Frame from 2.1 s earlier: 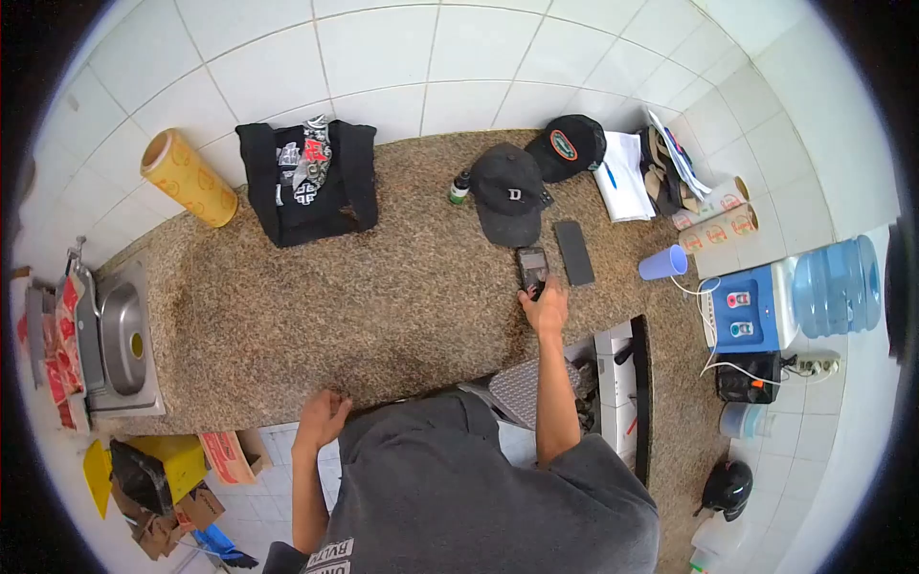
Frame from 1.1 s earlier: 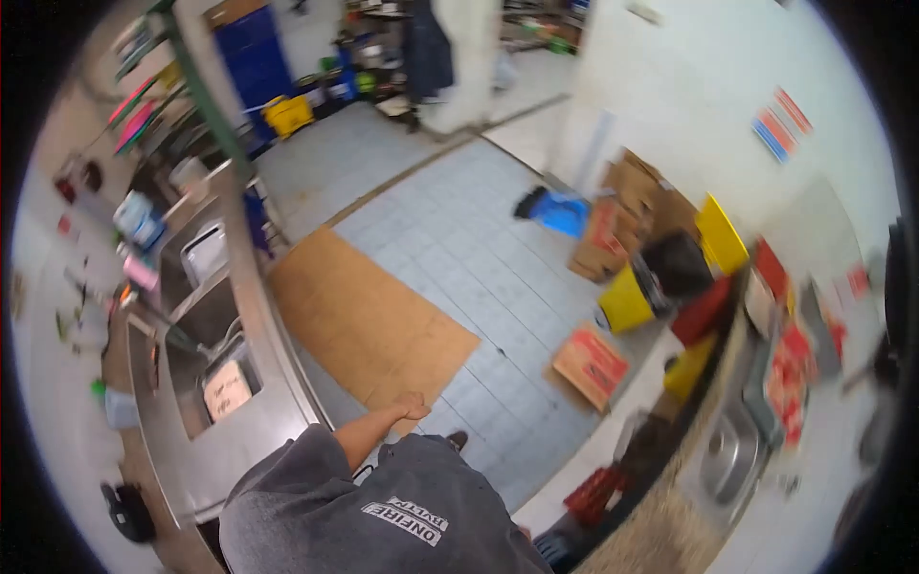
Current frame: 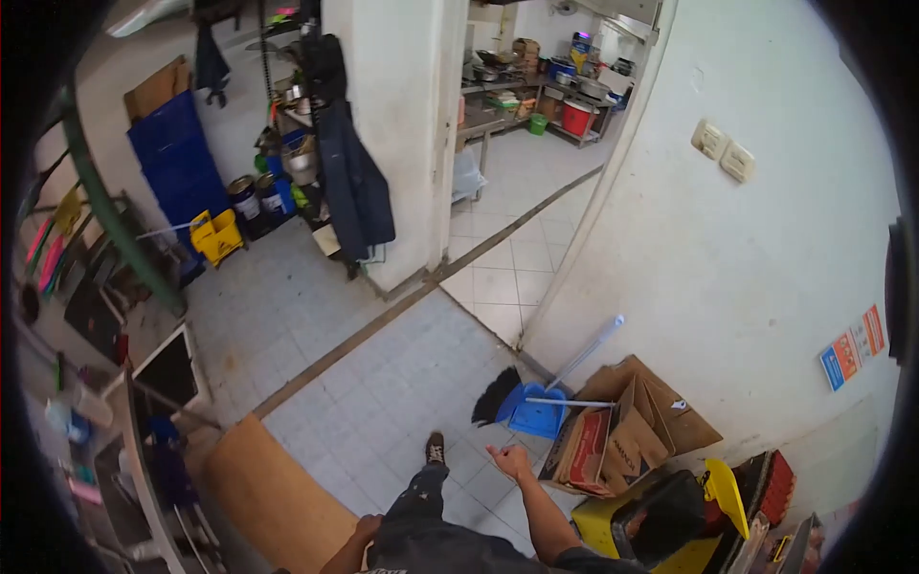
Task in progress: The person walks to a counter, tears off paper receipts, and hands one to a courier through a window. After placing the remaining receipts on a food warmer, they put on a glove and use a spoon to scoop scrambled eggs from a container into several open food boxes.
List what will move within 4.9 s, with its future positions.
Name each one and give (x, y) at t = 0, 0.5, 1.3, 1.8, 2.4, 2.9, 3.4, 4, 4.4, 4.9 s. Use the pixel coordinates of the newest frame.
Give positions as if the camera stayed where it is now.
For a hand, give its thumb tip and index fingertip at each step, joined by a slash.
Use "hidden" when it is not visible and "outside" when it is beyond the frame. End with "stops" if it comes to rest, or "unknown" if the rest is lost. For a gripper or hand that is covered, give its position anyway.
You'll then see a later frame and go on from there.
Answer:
left hand: (380, 511)/(378, 516) (413, 315)/(409, 321) (473, 201)/(466, 205) (523, 155)/(519, 158) (552, 144)/(549, 144) (595, 130)/(591, 131) unknown
right hand: (488, 448)/(501, 457) (531, 420)/(532, 428) (545, 214)/(544, 219) (575, 192)/(576, 198) (603, 154)/(604, 157) (627, 155)/(625, 158) unknown

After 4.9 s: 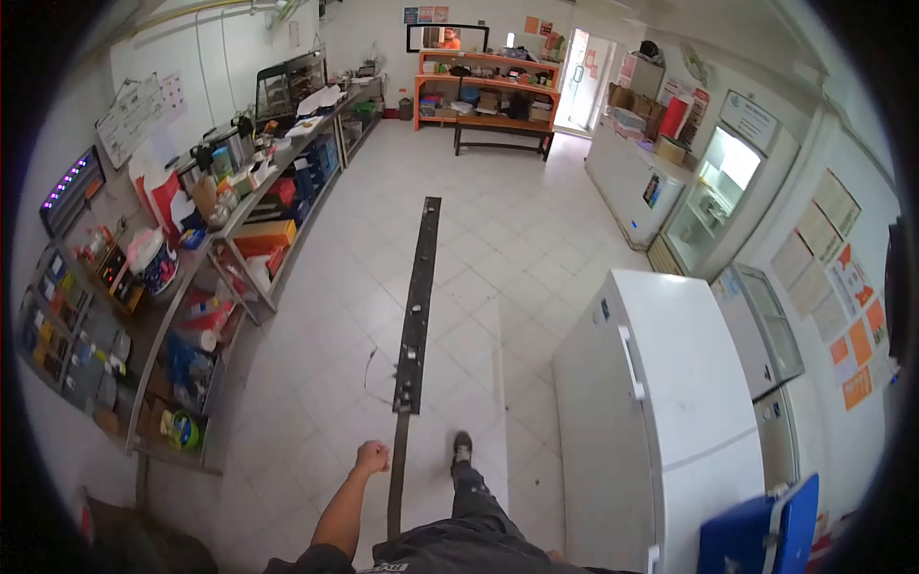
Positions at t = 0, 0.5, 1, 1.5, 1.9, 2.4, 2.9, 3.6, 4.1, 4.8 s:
left hand: (389, 445)/(388, 456) (399, 343)/(384, 367) (422, 202)/(416, 211) (431, 148)/(435, 160) (433, 125)/(432, 134) (433, 98)/(433, 104) (436, 86)/(434, 90) (455, 57)/(454, 58) (463, 51)/(464, 50) (465, 52)/(464, 51)
right hand: (531, 546)/(530, 549) (498, 276)/(501, 291) (509, 268)/(510, 275) (478, 180)/(480, 183) (470, 147)/(470, 150) (462, 126)/(460, 131) (459, 82)/(459, 84) (464, 54)/(467, 55) stops

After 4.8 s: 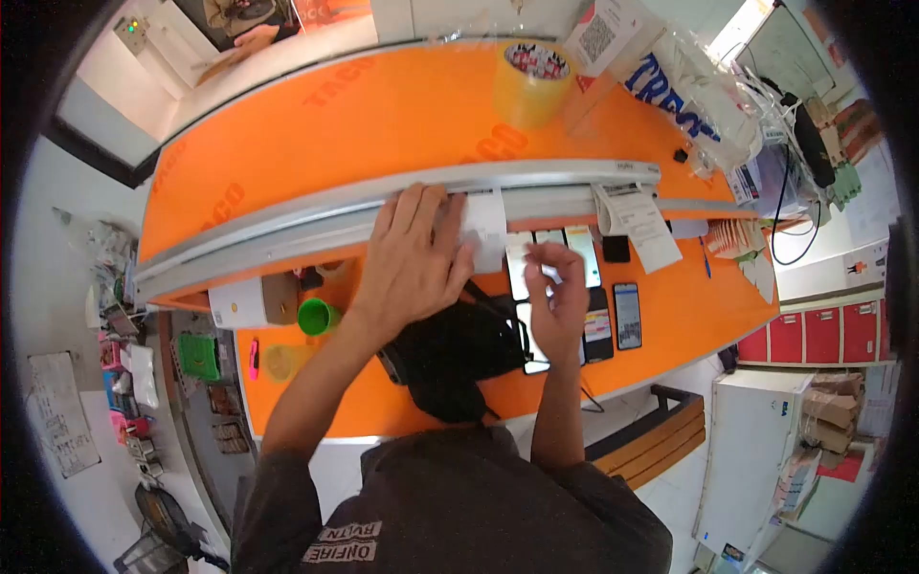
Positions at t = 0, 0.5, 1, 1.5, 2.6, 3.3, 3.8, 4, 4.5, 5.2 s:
long printed receipt strip: (479, 248) (479, 248) (482, 234) (538, 276) (649, 456) (547, 483) (471, 528) (459, 524) (443, 521) (487, 567)
left hand: (467, 246)/(455, 195) (482, 259)/(485, 215) (445, 376)/(421, 347) (456, 275)/(445, 264) (561, 251)/(511, 244) (466, 521)/(473, 494) (457, 532)/(453, 510) (442, 515)/(438, 508) (435, 495)/(434, 494) (383, 426)/(384, 427)
right hand: (532, 265)/(542, 246) (537, 310)/(549, 300) (470, 178)/(481, 158) (555, 322)/(554, 303) (690, 443)/(694, 421) (696, 434)/(685, 421) (473, 513)/(470, 497) (455, 510)/(455, 502) (457, 515)/(457, 510) (495, 562)/(488, 559)

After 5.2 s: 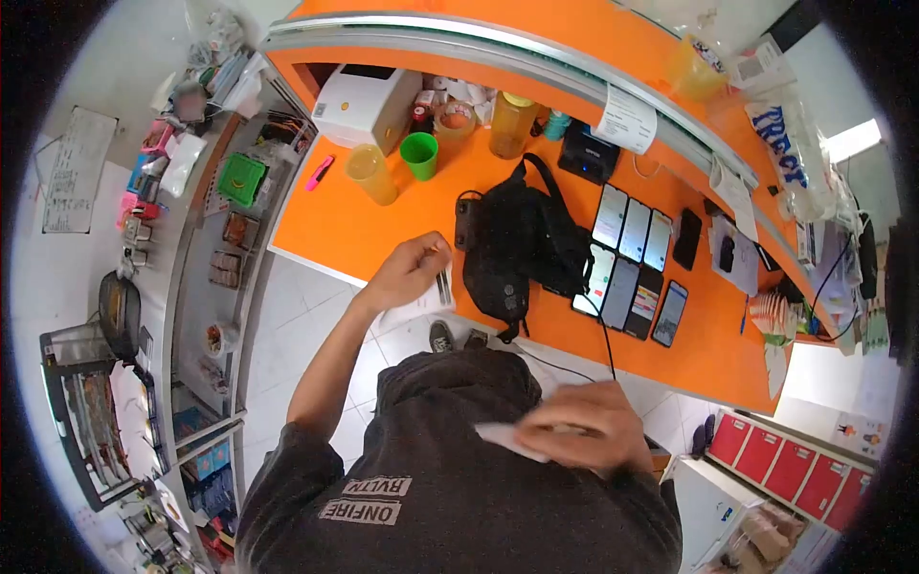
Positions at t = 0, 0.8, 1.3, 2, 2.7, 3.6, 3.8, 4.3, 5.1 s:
long printed receipt strip: (514, 438) (513, 311) (432, 359) (502, 328) (404, 343) (461, 338) (451, 332) (448, 331) (510, 340)
small torn receipt scrap: (424, 298) (444, 208) (460, 212) (560, 217) (622, 223) stops
left hand: (449, 256)/(447, 259) (417, 233)/(409, 224) (433, 212)/(439, 195) (471, 329)/(514, 278) (332, 320)/(332, 209) (470, 293)/(464, 296) (466, 284)/(460, 291) (462, 278)/(456, 280) (501, 168)/(490, 174)
right hand: (527, 433)/(525, 422) (509, 310)/(518, 296) (424, 354)/(445, 339) (509, 319)/(531, 288) (429, 320)/(429, 315) (483, 312)/(489, 302) (477, 328)/(483, 312) (466, 324)/(474, 308) (501, 294)/(502, 274)

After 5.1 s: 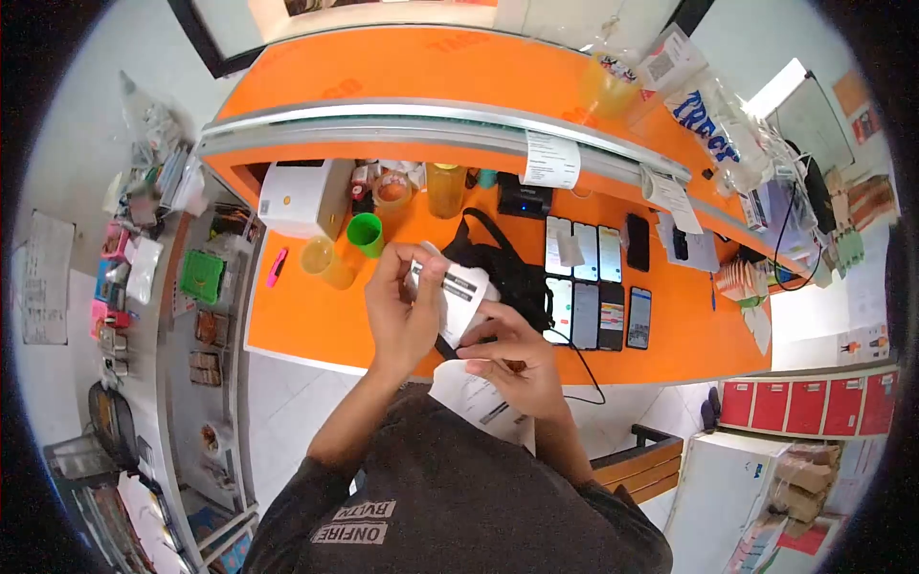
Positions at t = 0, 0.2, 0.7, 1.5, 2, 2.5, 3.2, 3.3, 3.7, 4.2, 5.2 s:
long printed receipt strip: (485, 402) (497, 374) (529, 345) (532, 329) (511, 311) (469, 237) (413, 251) (433, 248) (462, 238) (398, 336) (468, 363)
torn receipt with QR code: (454, 296) (473, 275) (502, 256) (498, 253) (458, 253) (405, 85) (393, 36) (392, 38) (361, 12) (361, 12) hidden
left hand: (440, 255)/(431, 261) (442, 251)/(444, 245) (467, 273)/(469, 232) (476, 295)/(471, 254) (457, 291)/(451, 247) (411, 124)/(404, 75) (382, 25)/(381, 7) (379, 28)/(369, 12) (413, 191)/(414, 133) (293, 343)/(261, 273) (464, 329)/(461, 330)
right hand: (467, 364)/(463, 346) (482, 341)/(478, 321) (513, 309)/(509, 289) (524, 293)/(517, 278) (507, 268)/(501, 264) (470, 146)/(469, 137) (395, 198)/(398, 176) (419, 189)/(425, 169) (426, 168)/(449, 151) (452, 331)/(456, 328) (479, 332)/(480, 329)

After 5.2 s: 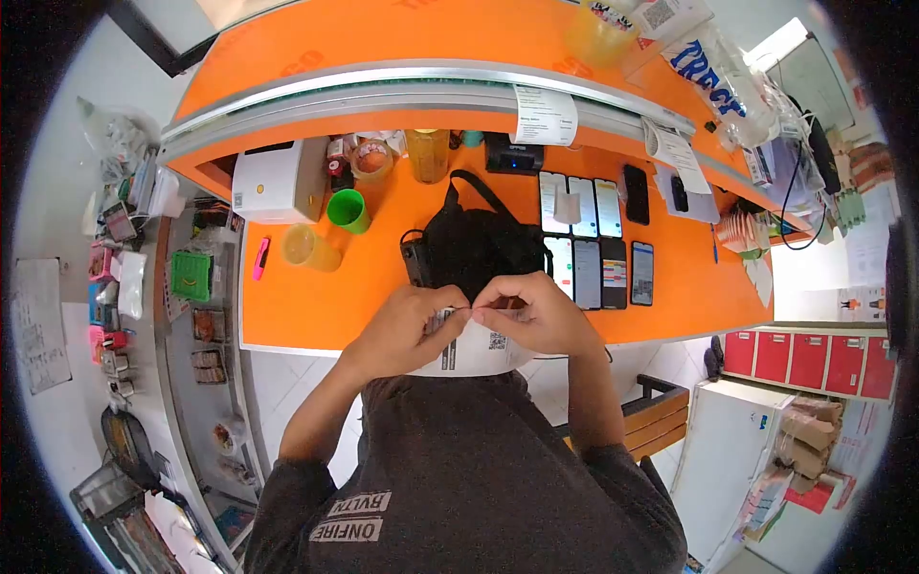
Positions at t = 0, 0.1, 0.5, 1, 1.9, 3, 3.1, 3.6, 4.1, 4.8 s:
long printed receipt strip: (471, 350) (470, 352) (458, 356) (478, 356) (465, 338) (453, 341) (453, 342) (443, 328) (519, 370) (466, 297)
torn receipt with QR code: hidden hidden hidden (407, 342) (342, 319) (403, 352) (405, 353) (436, 317) (470, 279) (373, 302)
torn receipt with black bars: hidden hidden hidden hidden hidden hidden hidden hidden (426, 292) (417, 213)
left hand: (463, 314)/(461, 314) (461, 313)/(458, 313) (455, 316)/(450, 316) (436, 293)/(431, 296) (388, 324)/(370, 280) (448, 302)/(444, 306) (449, 304)/(444, 308) (433, 289)/(430, 295) (436, 255)/(430, 260) (403, 226)/(396, 193)
right hand: (480, 315)/(480, 311) (478, 320)/(478, 311) (473, 336)/(472, 318) (479, 360)/(476, 343) (467, 341)/(469, 325) (472, 318)/(471, 310) (476, 327)/(480, 310) (476, 333)/(475, 323) (531, 394)/(515, 379) (456, 247)/(451, 231)

